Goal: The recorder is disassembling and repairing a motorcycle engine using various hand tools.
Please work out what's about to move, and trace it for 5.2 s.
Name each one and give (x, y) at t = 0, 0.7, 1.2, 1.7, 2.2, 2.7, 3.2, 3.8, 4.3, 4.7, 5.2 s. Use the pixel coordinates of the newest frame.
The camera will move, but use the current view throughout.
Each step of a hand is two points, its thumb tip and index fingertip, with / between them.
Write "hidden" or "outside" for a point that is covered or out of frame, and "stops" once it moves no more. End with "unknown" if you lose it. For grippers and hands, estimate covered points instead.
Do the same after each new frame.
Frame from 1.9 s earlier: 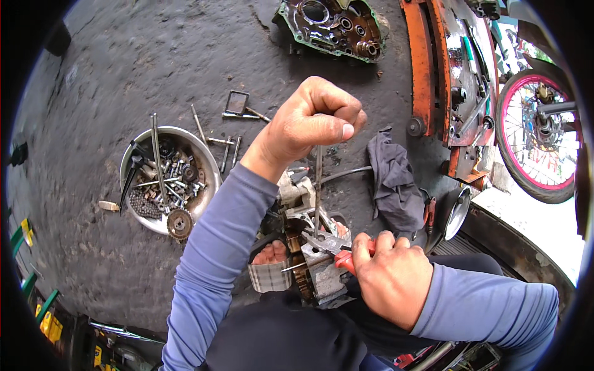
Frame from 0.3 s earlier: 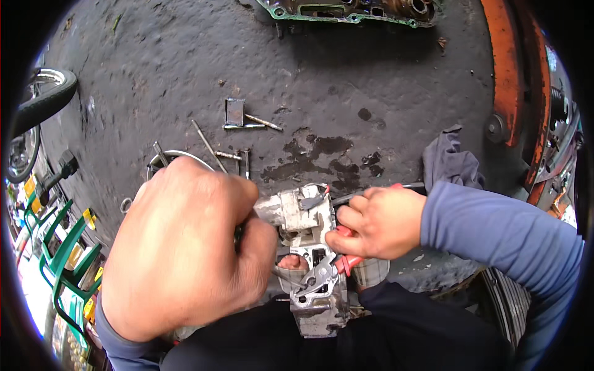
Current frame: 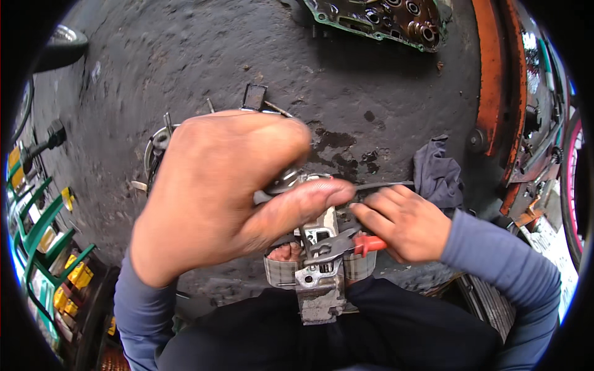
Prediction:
red-handled pliers: (358, 241) (349, 289) (360, 278) (369, 250) (445, 221) (447, 182) (398, 238) (362, 277) (359, 291) stops
steel combination wrench: (278, 187) hidden hidden (201, 151) (287, 148) (158, 147) (148, 110) (306, 145) (320, 165) (266, 117) (266, 116)
left hand: (316, 183)/(273, 175) (341, 177)/(336, 141) (346, 181)/(319, 152) (334, 147)/(316, 153) (338, 175)/(291, 151) (293, 158)/(279, 162) (303, 172)/(278, 161) (365, 150)/(302, 151) (377, 166)/(325, 163) (372, 167)/(333, 168) (360, 170)/(326, 171)
right hand: (376, 237)/(358, 211) (366, 313)/(382, 291) (382, 296)/(386, 267) (382, 243)/(360, 223) (449, 239)/(445, 213) (452, 205)/(458, 189) (419, 246)/(410, 216) (369, 288)/(386, 263) (375, 306)/(388, 276) (358, 303)/(396, 284) (378, 304)/(395, 278)

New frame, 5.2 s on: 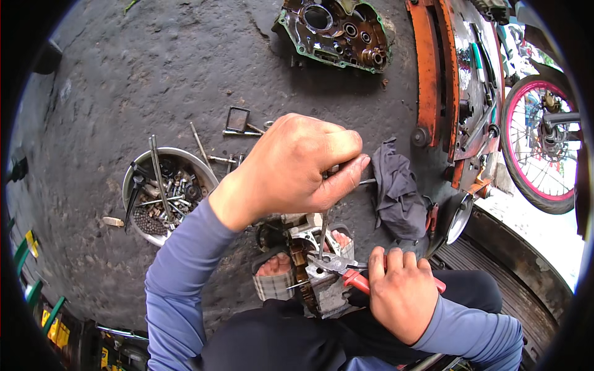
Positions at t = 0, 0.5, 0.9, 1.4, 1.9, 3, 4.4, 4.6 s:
red-handled pliers: (358, 273) (355, 272) (353, 272) (352, 272) (354, 270) (332, 237) (338, 245) (340, 244)
steel combination wrench: (277, 130) (324, 170) (319, 164) (321, 166) hidden (198, 163) (218, 116) (229, 113)
left hand: (353, 164)/(330, 167) (351, 168)/(353, 160) (353, 174)/(345, 165) (347, 174)/(338, 167) (345, 154)/(339, 151) (316, 155)/(296, 158) (316, 146)/(303, 173) (330, 151)/(304, 175)
right hand: (378, 279)/(385, 253) (378, 277)/(384, 252) (376, 277)/(384, 250) (376, 278)/(382, 250) (378, 275)/(382, 248) (342, 234)/(331, 211) (350, 235)/(336, 219) (350, 234)/(336, 218)

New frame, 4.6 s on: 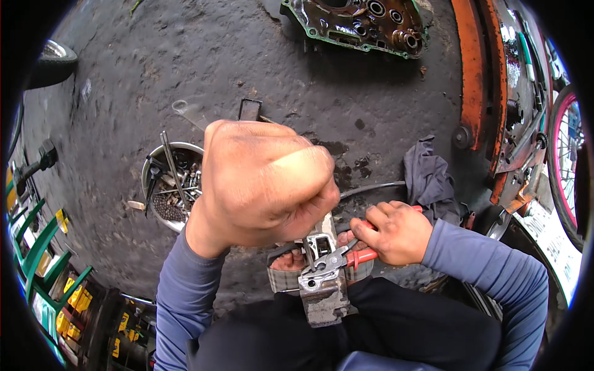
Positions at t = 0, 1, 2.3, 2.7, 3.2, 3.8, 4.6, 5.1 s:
red-handled pliers: (355, 251) (362, 257) (406, 202) (396, 246) (358, 270) (362, 289) (365, 279) (358, 254)
steel combination wrench: (198, 125) (250, 140) hidden hidden hidden (315, 176) (301, 187) (185, 171)
left hand: (327, 162)/(283, 195) (277, 132)/(275, 134) (285, 174)/(287, 149) (317, 162)/(281, 171) (309, 180)/(299, 170) (330, 192)/(323, 177) (337, 179)/(300, 180) (309, 161)/(276, 182)
right hand: (367, 242)/(355, 222) (402, 258)/(375, 233) (403, 223)/(407, 220) (404, 274)/(402, 255) (375, 282)/(376, 266) (371, 303)/(399, 285) (391, 284)/(399, 266) (381, 246)/(381, 233)

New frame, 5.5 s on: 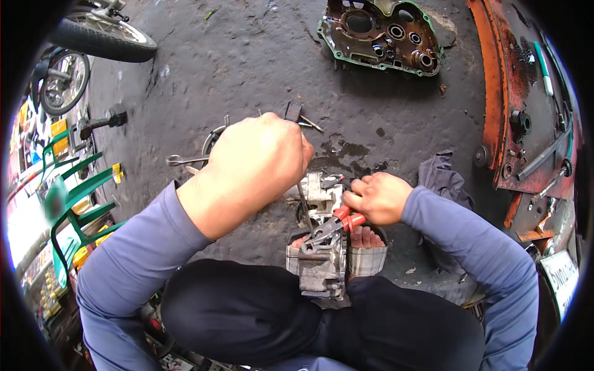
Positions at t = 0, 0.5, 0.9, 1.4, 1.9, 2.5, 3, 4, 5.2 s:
red-handled pliers: (343, 221) (353, 228) (358, 237) (367, 254) (370, 255) (358, 258) (342, 271) (336, 270) (348, 270)
steel combination wrench: (204, 160) (206, 150) (218, 152) (246, 128) (238, 124) (235, 128) (248, 127) (319, 138) (264, 132)
left hand: (300, 143)/(279, 157) (313, 145)/(283, 147) (320, 145)/(293, 150) (319, 148)/(312, 149) (318, 144)/(312, 146) (316, 143)/(309, 146) (320, 142)/(312, 146) (336, 140)/(313, 133) (339, 135)/(332, 131)
right hand: (357, 210)/(355, 199) (367, 225)/(366, 209) (381, 247)/(364, 214) (384, 266)/(384, 237) (381, 261)/(392, 251) (370, 265)/(386, 250) (350, 290)/(371, 271) (335, 282)/(366, 281) (358, 287)/(377, 264)

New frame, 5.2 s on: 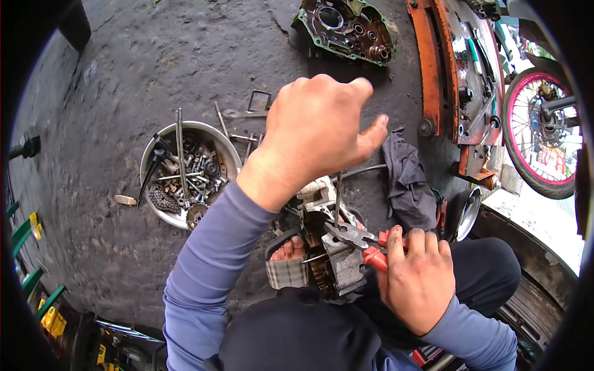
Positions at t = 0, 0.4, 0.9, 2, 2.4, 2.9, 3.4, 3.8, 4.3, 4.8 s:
red-handled pliers: (375, 248) (373, 243) (373, 244) (337, 211) (339, 212) (345, 212) (374, 230) (369, 250) (371, 242) (370, 225)
steel combination wrench: (258, 114) (337, 112) (337, 114) (329, 85) (325, 72) (366, 101) (354, 107) (349, 111) (353, 116) (308, 113)
left hand: (357, 109)/(351, 105) (371, 107)/(340, 118) (358, 114)/(332, 120) (310, 115)/(292, 123) (311, 119)/(292, 127) (340, 121)/(319, 128) (356, 122)/(331, 123) (363, 116)/(339, 119) (360, 110)/(334, 119) (341, 105)/(323, 117)
right hand: (394, 257)/(402, 229) (387, 248)/(405, 233) (390, 252)/(407, 233) (346, 204)/(340, 190) (345, 205)/(339, 191) (354, 208)/(345, 191) (395, 229)/(395, 211) (377, 262)/(396, 231) (380, 248)/(402, 231) (381, 222)/(385, 206)

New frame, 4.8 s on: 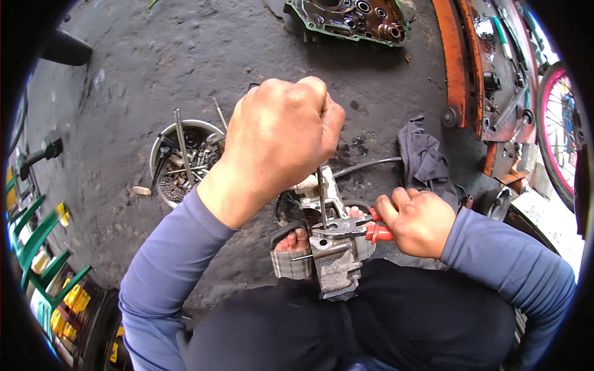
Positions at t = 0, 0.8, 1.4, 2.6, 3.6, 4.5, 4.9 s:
red-handled pliers: (371, 226) (346, 208) (369, 214) (400, 198) (460, 191) (488, 224) hidden
steel combination wrench: (221, 138) (184, 138) (254, 95) hidden (214, 63) stops
dark grey rag: (423, 160) (423, 160) (423, 160) (423, 160) (423, 160) (450, 250) (481, 239)
left hand: (324, 98)/(302, 114) (304, 115)/(285, 123) (331, 118)/(299, 124) (323, 63)/(289, 107) outside outside/(291, 357) (487, 244)/(487, 236)
right hand: (384, 224)/(390, 207) (352, 201)/(344, 186) (379, 214)/(370, 190) (407, 217)/(404, 194) (453, 199)/(463, 190) (470, 277)/(468, 266) (491, 273)/(516, 219)

